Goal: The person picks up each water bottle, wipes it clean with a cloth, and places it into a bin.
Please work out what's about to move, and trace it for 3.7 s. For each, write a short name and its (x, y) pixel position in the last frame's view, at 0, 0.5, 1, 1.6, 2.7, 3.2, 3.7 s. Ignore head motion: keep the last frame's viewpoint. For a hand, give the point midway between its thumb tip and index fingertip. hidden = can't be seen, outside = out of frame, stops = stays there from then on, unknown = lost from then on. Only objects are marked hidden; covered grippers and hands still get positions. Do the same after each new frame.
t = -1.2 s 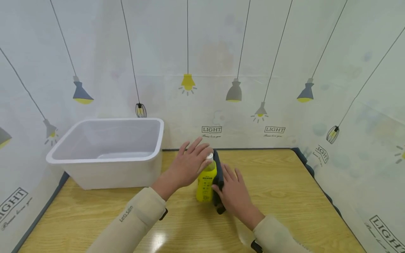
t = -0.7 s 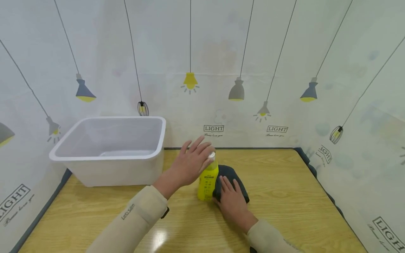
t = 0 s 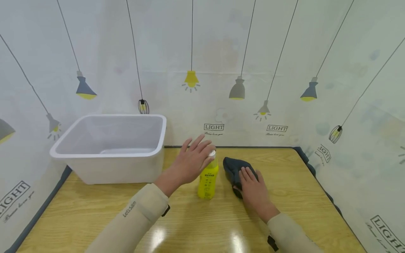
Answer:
yellow drink bottle with white cap: (208, 177) (208, 177) (208, 176) (206, 172) (138, 106) (137, 130) (142, 145)
left hand: (214, 152) (214, 151) (213, 151) (210, 148) (128, 78) (132, 106) (142, 128)
right hand: (238, 177) (240, 176) (223, 186) (227, 177) (179, 143) (160, 145) (160, 144)

